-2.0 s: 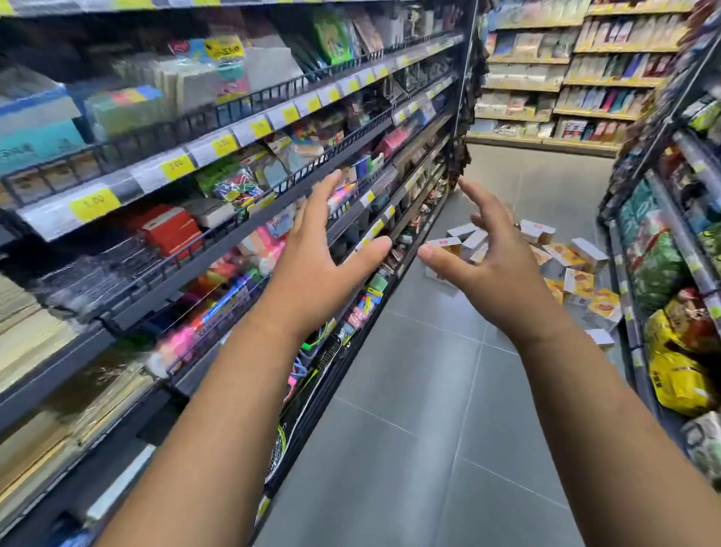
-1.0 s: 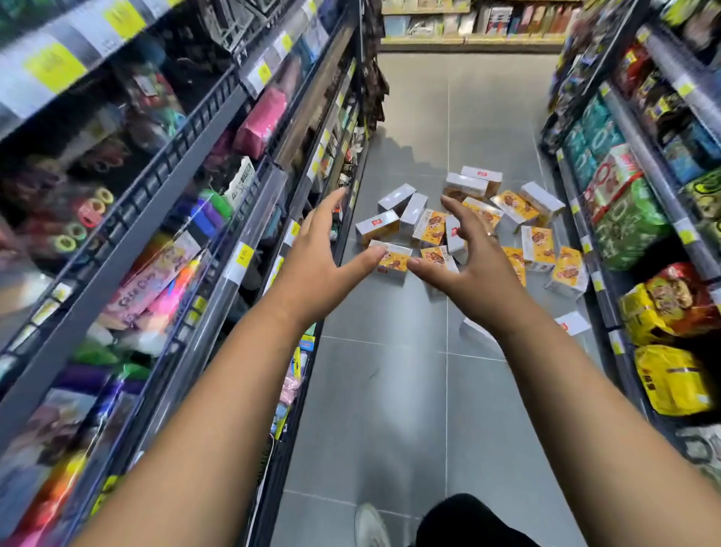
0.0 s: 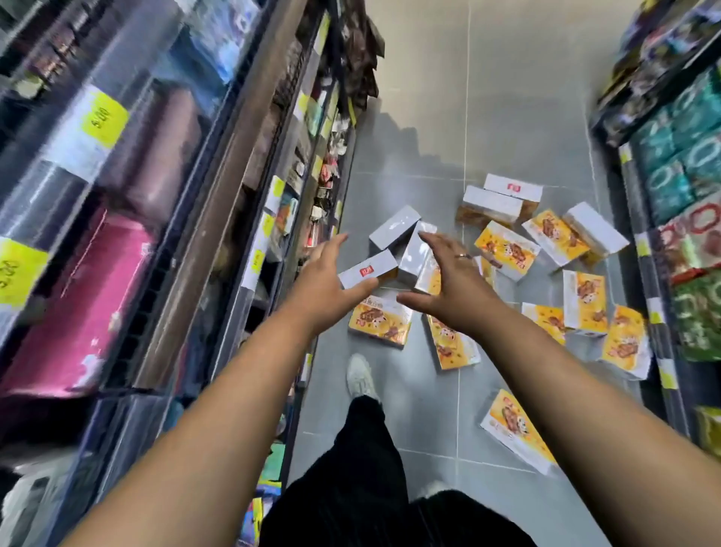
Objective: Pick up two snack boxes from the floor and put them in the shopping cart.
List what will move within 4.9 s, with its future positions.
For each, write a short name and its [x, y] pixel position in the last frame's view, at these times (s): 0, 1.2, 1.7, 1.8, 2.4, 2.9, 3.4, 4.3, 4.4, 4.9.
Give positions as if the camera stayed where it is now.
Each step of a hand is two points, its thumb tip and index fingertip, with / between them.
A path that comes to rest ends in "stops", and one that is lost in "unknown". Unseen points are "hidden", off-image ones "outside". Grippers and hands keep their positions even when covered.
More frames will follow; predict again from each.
white and yellow snack box: [368, 272] [369, 271] [368, 270] [367, 266] [409, 199] [521, 191] outside hidden hidden hidden
left hand: [375, 280]/[345, 231] [363, 284]/[346, 260] [358, 283]/[353, 258] [358, 279]/[353, 253] [390, 213]/[387, 171] [490, 195]/[502, 136] outside unknown
right hand: [399, 295]/[421, 229] [384, 277]/[377, 250] [380, 270]/[374, 249] [381, 267]/[376, 243] [430, 206]/[434, 169] [563, 225]/[595, 160] outside unknown

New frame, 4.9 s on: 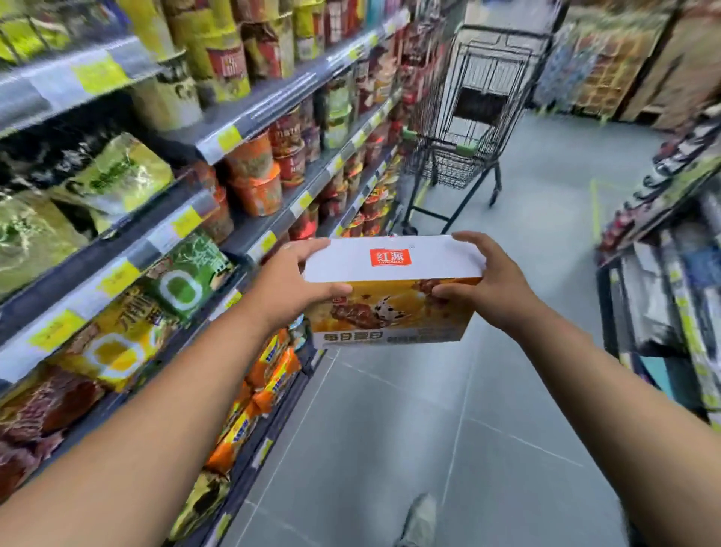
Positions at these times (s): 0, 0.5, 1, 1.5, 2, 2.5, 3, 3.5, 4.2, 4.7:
white and yellow snack box: [392, 284] [456, 139] [460, 89] [476, 59] [471, 82] [466, 115] [459, 124] [464, 101] [464, 101] hidden
left hand: [359, 285]/[336, 236] [432, 139]/[416, 117] [441, 83]/[436, 69] [460, 62]/[456, 45] [456, 86]/[455, 74] [454, 114]/[453, 106] [445, 126]/[447, 115] [459, 100]/[457, 86] [451, 62]/[431, 45] [418, 84]/[390, 67]
right hand: [434, 278]/[453, 230] [482, 146]/[498, 113] [480, 93]/[495, 72] [490, 67]/[501, 50] [483, 89]/[491, 78] [476, 121]/[483, 115] [468, 131]/[475, 123] [472, 103]/[481, 93] [455, 64]/[449, 45] [418, 88]/[394, 62]

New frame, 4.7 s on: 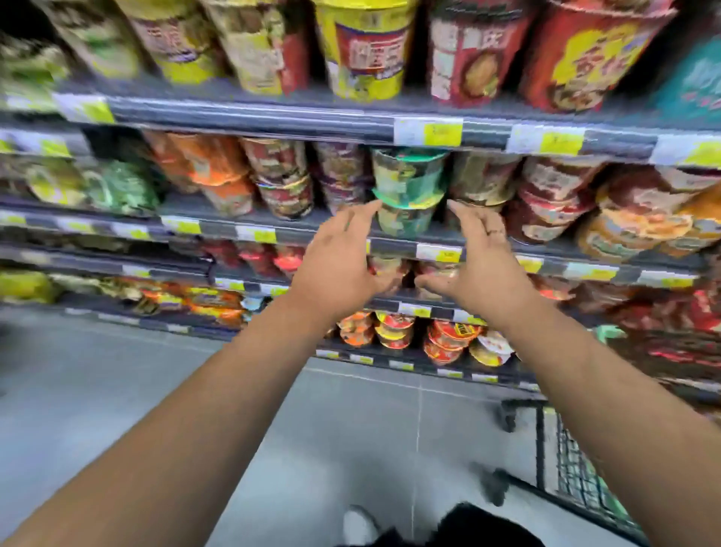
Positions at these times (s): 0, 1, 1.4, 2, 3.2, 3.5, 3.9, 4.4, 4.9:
left hand: [401, 275]/[378, 201] outside outside outside outside outside outside outside outside
right hand: [412, 283]/[450, 204] outside outside outside outside outside outside outside outside

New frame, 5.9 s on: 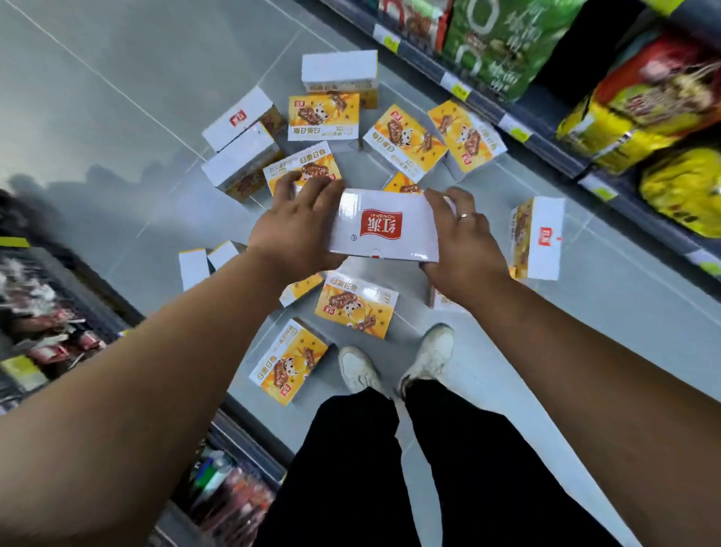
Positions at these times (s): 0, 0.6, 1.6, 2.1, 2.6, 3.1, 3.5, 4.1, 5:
white and yellow snack box: [383, 224] outside hidden hidden hidden hidden hidden hidden outside
left hand: [347, 254]/[338, 178] outside unknown
right hand: [431, 261]/[435, 195] outside unknown

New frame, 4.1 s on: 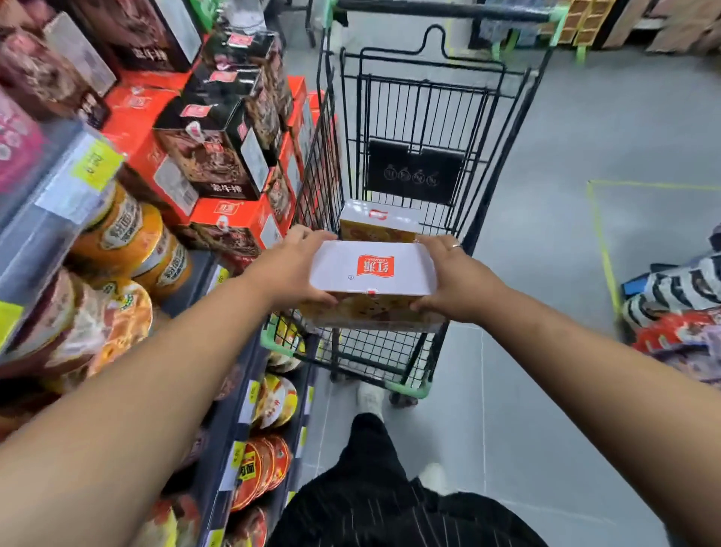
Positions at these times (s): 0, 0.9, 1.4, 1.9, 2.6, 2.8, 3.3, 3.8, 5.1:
white and yellow snack box: [373, 280] [378, 240] [375, 239] [379, 241] [379, 241] [379, 241] hidden hidden hidden
left hand: [335, 302]/[333, 234] [353, 249]/[358, 219] [351, 251]/[355, 220] [376, 235]/[377, 198] [511, 309]/[545, 253] [627, 423]/[694, 362] outside unknown
right hand: [411, 310]/[421, 235] [398, 252]/[408, 230] [404, 255]/[405, 230] [398, 244]/[413, 207] [537, 308]/[599, 276] [659, 440]/outside outside unknown

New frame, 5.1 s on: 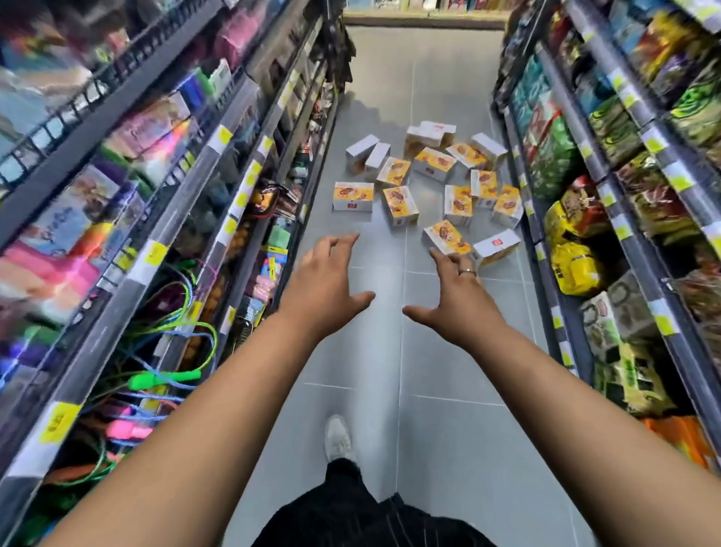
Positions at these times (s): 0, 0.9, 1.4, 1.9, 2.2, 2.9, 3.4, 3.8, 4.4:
white and yellow snack box: [496, 248] [496, 248] [496, 248] [496, 248] [496, 248] [497, 249] [508, 209] [497, 160] [458, 119]
left hand: [377, 284]/[357, 223] [544, 153]/[540, 121] [538, 149]/[531, 127] [521, 181]/[511, 167] [511, 221]/[499, 208] [486, 255]/[480, 241] [491, 211]/[485, 192] [479, 163]/[471, 146] [457, 125]/[434, 106]
right hand: [407, 300]/[436, 242] [562, 179]/[585, 150] [562, 165]/[572, 144] [543, 197]/[549, 183] [532, 227]/[529, 211] [517, 248]/[508, 234] [529, 211]/[525, 193] [523, 161]/[518, 142] [488, 111]/[466, 94]

